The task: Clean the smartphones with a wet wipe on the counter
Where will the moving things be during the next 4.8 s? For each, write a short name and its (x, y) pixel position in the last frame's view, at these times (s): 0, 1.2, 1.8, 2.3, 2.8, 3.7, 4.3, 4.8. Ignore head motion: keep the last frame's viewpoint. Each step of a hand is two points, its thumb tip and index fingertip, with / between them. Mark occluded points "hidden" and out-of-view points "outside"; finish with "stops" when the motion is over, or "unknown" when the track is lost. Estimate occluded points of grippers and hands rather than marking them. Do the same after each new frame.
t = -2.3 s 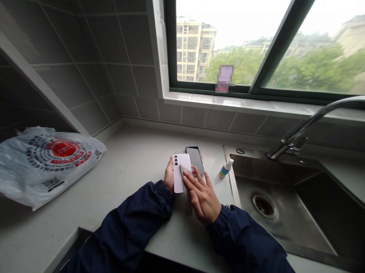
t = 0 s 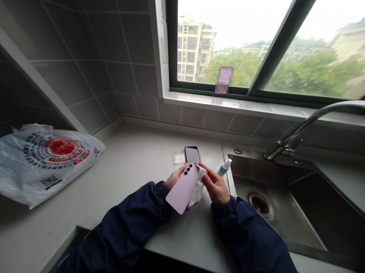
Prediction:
pale pink smartphone: (183, 188) (185, 191) (185, 192) (186, 192) (187, 190) (189, 195) (189, 188) (189, 185)
white wet wipe: (197, 187) (202, 188) (197, 187) (197, 186) (197, 184) (196, 185) (198, 180) (194, 178)
left hand: (189, 165)/(205, 179) (189, 166)/(200, 191) (191, 166)/(206, 193) (190, 165)/(207, 191) (189, 165)/(206, 189) (192, 168)/(208, 194) (187, 163)/(207, 184) (183, 162)/(204, 176)

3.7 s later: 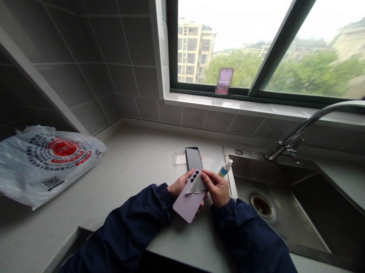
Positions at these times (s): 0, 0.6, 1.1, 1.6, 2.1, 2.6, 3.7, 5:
pale pink smartphone: (190, 196) (190, 189) (190, 186) (191, 190) (190, 190) (190, 202) (190, 200) (178, 166)
white wet wipe: (197, 186) (199, 181) (195, 179) (197, 176) (197, 176) (195, 187) (195, 185) (196, 179)
left hand: (194, 169)/(209, 195) (188, 164)/(208, 185) (184, 163)/(205, 176) (188, 165)/(209, 186) (188, 165)/(206, 186) (198, 172)/(210, 199) (196, 171)/(208, 200) (166, 153)/(182, 162)

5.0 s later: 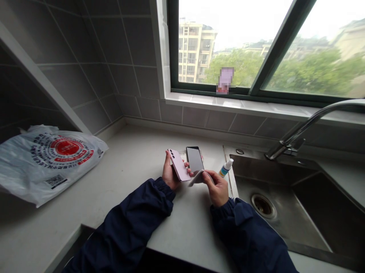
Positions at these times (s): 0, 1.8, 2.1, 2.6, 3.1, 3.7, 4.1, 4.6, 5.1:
pale pink smartphone: (179, 165) hidden (180, 158) stops
white wet wipe: (197, 178) (193, 183) (193, 183) (193, 183) (193, 184) (206, 183) (204, 193) hidden hidden
right hand: (204, 174)/(202, 172) (199, 176)/(197, 175) (199, 177)/(196, 176) (199, 177)/(196, 177) (199, 176)/(196, 179) (202, 177)/(204, 168) (199, 173)/(203, 163) (192, 170)/(203, 157) (192, 172)/(204, 157)

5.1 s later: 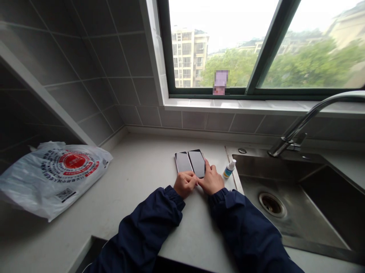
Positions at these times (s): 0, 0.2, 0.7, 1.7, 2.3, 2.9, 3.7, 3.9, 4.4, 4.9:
black smartphone: (197, 163) (198, 163) (199, 164) (199, 167) (200, 168) (199, 162) (187, 169) (187, 170) (195, 178) (196, 180)
white wet wipe: hidden hidden hidden hidden hidden hidden hidden (204, 189) (212, 171) (210, 167)
left hand: (196, 177)/(197, 188) (196, 176)/(197, 188) (196, 176)/(193, 176) (189, 179)/(192, 176) (189, 178)/(193, 175) (181, 163)/(182, 154) (177, 161)/(197, 163) (177, 161)/(197, 164) (186, 164)/(210, 173) (189, 165)/(209, 170)
right hand: (195, 175)/(206, 159) (196, 174)/(209, 160) (195, 174)/(209, 160) (197, 179)/(208, 164) (198, 178)/(210, 164) (197, 171)/(204, 160) (189, 181)/(194, 165) (198, 177)/(199, 167) (214, 169)/(218, 162) (212, 174)/(211, 167)

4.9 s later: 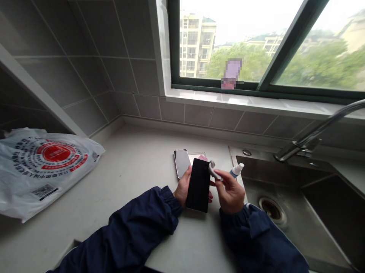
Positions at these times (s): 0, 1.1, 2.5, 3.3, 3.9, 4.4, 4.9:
black smartphone: (198, 185) (198, 190) (197, 192) (196, 183) (199, 191) (198, 194) (198, 196)
white wet wipe: (214, 171) (200, 172) (200, 174) (188, 196) (193, 181) (201, 171) (201, 172)
left hand: (191, 166)/(212, 173) (195, 168)/(212, 169) (192, 167)/(210, 169) (180, 164)/(207, 173) (185, 166)/(208, 170) (191, 168)/(209, 165) (191, 168)/(210, 166)
right hand: (216, 179)/(216, 171) (205, 183)/(202, 169) (201, 186)/(197, 172) (194, 212)/(184, 209) (196, 196)/(190, 182) (202, 184)/(203, 167) (201, 185)/(204, 167)

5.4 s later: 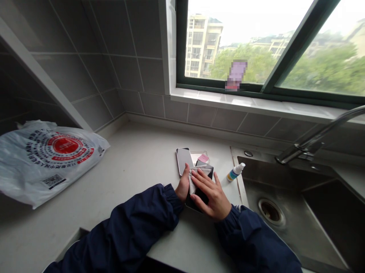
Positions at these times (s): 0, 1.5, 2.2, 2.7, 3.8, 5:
white wet wipe: (195, 177) (204, 171) (197, 178) (198, 189) (200, 170) (200, 171)
right hand: (194, 195)/(191, 177) (206, 180)/(206, 165) (195, 196)/(189, 181) (203, 190)/(195, 191) (201, 185)/(202, 166) (200, 185)/(202, 166)

